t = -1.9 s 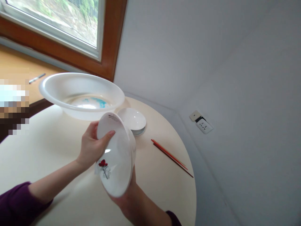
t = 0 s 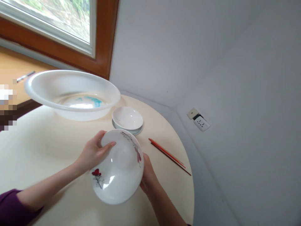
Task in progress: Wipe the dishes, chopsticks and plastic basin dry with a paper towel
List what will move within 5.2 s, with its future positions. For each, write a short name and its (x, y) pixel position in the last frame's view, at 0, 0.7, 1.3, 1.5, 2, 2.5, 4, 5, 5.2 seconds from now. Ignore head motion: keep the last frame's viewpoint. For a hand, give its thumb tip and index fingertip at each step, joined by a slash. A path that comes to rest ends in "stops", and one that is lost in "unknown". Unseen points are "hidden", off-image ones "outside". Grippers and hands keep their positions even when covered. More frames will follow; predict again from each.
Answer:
white bowl with red flower pattern: (118, 166) (118, 158) (141, 117) (138, 116) (130, 117) (129, 117) (133, 115) stops
white paper towel: hidden (132, 193) (153, 140) (148, 133) (143, 129) (143, 130) (131, 137) (125, 149) (120, 154)
left hand: (116, 142)/(111, 140) (111, 136)/(110, 137) (108, 133)/(109, 135) (109, 135)/(111, 136) (109, 136)/(109, 138) (108, 136)/(109, 137) (109, 135)/(108, 136) (120, 152)/(119, 147) (123, 156)/(120, 155)
right hand: (132, 148)/(123, 155) (129, 169)/(133, 185) (148, 128)/(150, 133) (146, 125)/(147, 128) (138, 122)/(141, 125) (137, 122)/(141, 128) (128, 137)/(130, 135) (128, 150)/(125, 140) (123, 154)/(119, 145)

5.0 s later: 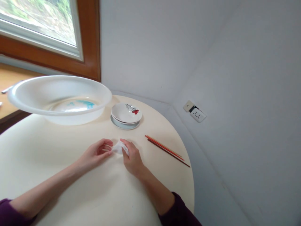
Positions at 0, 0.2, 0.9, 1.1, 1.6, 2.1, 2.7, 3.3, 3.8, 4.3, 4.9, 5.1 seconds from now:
white paper towel: (119, 148) (114, 154) (177, 135) (181, 136) (179, 136) (160, 163) (128, 143) (152, 132) (145, 138) (122, 154) (121, 155) (141, 140)
dark brown chopstick: (168, 153) (168, 153) (168, 153) (168, 153) (168, 153) (159, 148) (142, 137) (134, 142) (117, 137) (90, 126) (132, 149) (129, 151)
left hand: (114, 151)/(113, 147) (117, 155)/(116, 155) (134, 150)/(136, 151) (147, 146)/(151, 143) (150, 143)/(152, 143) (138, 150)/(139, 149) (120, 152)/(115, 157) (112, 148)/(103, 155) (89, 129)/(82, 137) (100, 136)/(101, 143) (118, 162)/(108, 173) (115, 160)/(102, 170)
right hand: (123, 148)/(119, 139) (117, 153)/(112, 144) (184, 136)/(178, 135) (186, 138)/(181, 137) (186, 138)/(180, 136) (161, 153)/(160, 156) (133, 152)/(130, 147) (149, 133)/(150, 135) (144, 139)/(143, 140) (119, 160)/(117, 162) (118, 155)/(121, 163) (138, 141)/(139, 146)

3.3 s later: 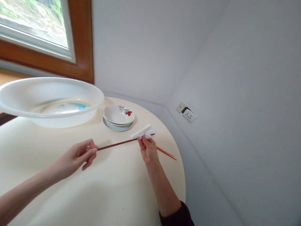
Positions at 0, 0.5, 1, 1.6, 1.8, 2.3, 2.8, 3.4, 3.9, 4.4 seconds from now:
white paper towel: (143, 132) (137, 139) (113, 155) (111, 156) (132, 141) (139, 137) (152, 135) (150, 143) (150, 144) (145, 149)
dark brown chopstick: (123, 143) (106, 137) (76, 127) (121, 150) (118, 152) (117, 152) (112, 144) (103, 143) (101, 145) (97, 145)
red chopstick: (164, 152) (164, 152) (164, 152) (164, 152) (164, 152) (164, 152) (164, 152) (164, 152) (155, 148) (150, 153)
left hand: (101, 150)/(93, 157) (77, 131)/(70, 139) (89, 138)/(90, 145) (108, 163)/(98, 175) (105, 162)/(91, 173) (104, 161)/(95, 172) (98, 154)/(96, 160) (91, 146)/(92, 147) (90, 146)/(92, 145) (93, 147)/(96, 147)
right hand: (140, 134)/(141, 136) (135, 140)/(135, 140) (110, 162)/(107, 164) (108, 156)/(111, 164) (129, 141)/(130, 147) (137, 136)/(137, 145) (152, 136)/(150, 138) (151, 144)/(149, 143) (150, 144)/(149, 144) (144, 148)/(144, 149)

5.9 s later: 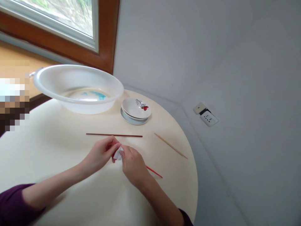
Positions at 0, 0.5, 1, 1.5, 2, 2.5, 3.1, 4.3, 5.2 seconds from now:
white paper towel: (119, 153) (147, 157) (133, 163) (135, 143) (146, 137) (165, 133) (170, 143) (139, 165) (147, 152)
red chopstick: (140, 163) (121, 138) (105, 124) (138, 141) (135, 150) (129, 143) (117, 140) (113, 138) (113, 138)
light bamboo chopstick: (171, 146) (171, 146) (171, 146) (171, 146) (171, 146) (171, 146) (167, 142) (134, 152) (129, 127)
left hand: (122, 143)/(118, 150) (99, 116)/(97, 124) (117, 138)/(116, 145) (128, 155)/(124, 163) (133, 154)/(120, 165) (118, 148)/(113, 155) (106, 140)/(108, 144) (121, 143)/(119, 156) (120, 140)/(112, 150)
right hand: (121, 150)/(118, 152) (149, 155)/(147, 162) (134, 160)/(137, 169) (130, 138)/(128, 146) (152, 120)/(155, 133) (163, 125)/(159, 136) (170, 142)/(168, 146) (145, 155)/(142, 159) (149, 141)/(141, 140)

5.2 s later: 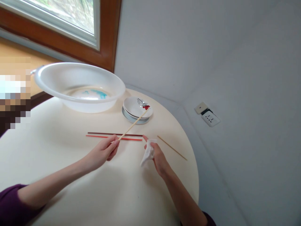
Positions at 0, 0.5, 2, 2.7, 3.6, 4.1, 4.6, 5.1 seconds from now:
white paper towel: (148, 152) (136, 145) (152, 141) (133, 150) (126, 147) (143, 136) (146, 139) (178, 138)
light bamboo chopstick: (132, 126) (141, 140) (128, 141) (90, 145) (126, 149) (129, 148) (127, 152) (120, 143)
left hand: (122, 139)/(114, 149) (130, 153)/(123, 162) (113, 137)/(106, 151) (118, 142)/(118, 154) (125, 160)/(124, 161) (124, 152)/(119, 159) (125, 155)/(120, 162) (113, 144)/(112, 148)
right hand: (150, 140)/(142, 139) (141, 137)/(137, 137) (152, 143)/(149, 144) (130, 152)/(128, 154) (121, 148)/(123, 153) (142, 137)/(140, 139) (145, 138)/(142, 140) (178, 138)/(180, 144)

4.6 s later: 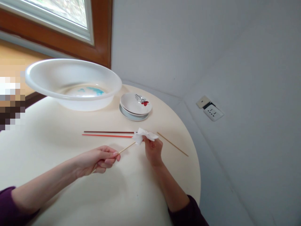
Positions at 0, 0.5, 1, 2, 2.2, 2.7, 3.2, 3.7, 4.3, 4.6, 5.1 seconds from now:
white paper towel: (144, 136) (178, 134) (164, 139) (130, 155) (122, 158) (140, 154) (136, 150) (129, 153) (127, 145) (126, 146) (142, 136)
light bamboo chopstick: (120, 151) (115, 141) (114, 140) (108, 141) stops
light bamboo chopstick: (173, 144) (173, 144) (169, 141) (130, 156) (127, 160) (121, 145) (114, 137) (95, 133) (123, 146) (123, 147) (123, 153)
left hand: (122, 154)/(118, 161) (110, 142)/(110, 147) (108, 139)/(112, 138) (118, 145)/(117, 150) (116, 149)/(111, 159) (105, 130)/(94, 144) (101, 127)/(100, 131) (107, 141)/(110, 144) (123, 149)/(117, 162) (125, 153)/(116, 163) (126, 157)/(115, 167)
right hand: (143, 135)/(140, 137) (178, 133)/(181, 140) (168, 140)/(167, 139) (133, 158)/(131, 160) (123, 158)/(122, 161) (142, 156)/(141, 160) (134, 149)/(137, 158) (128, 148)/(130, 158) (129, 146)/(121, 136) (119, 153)/(118, 142) (141, 137)/(139, 136)

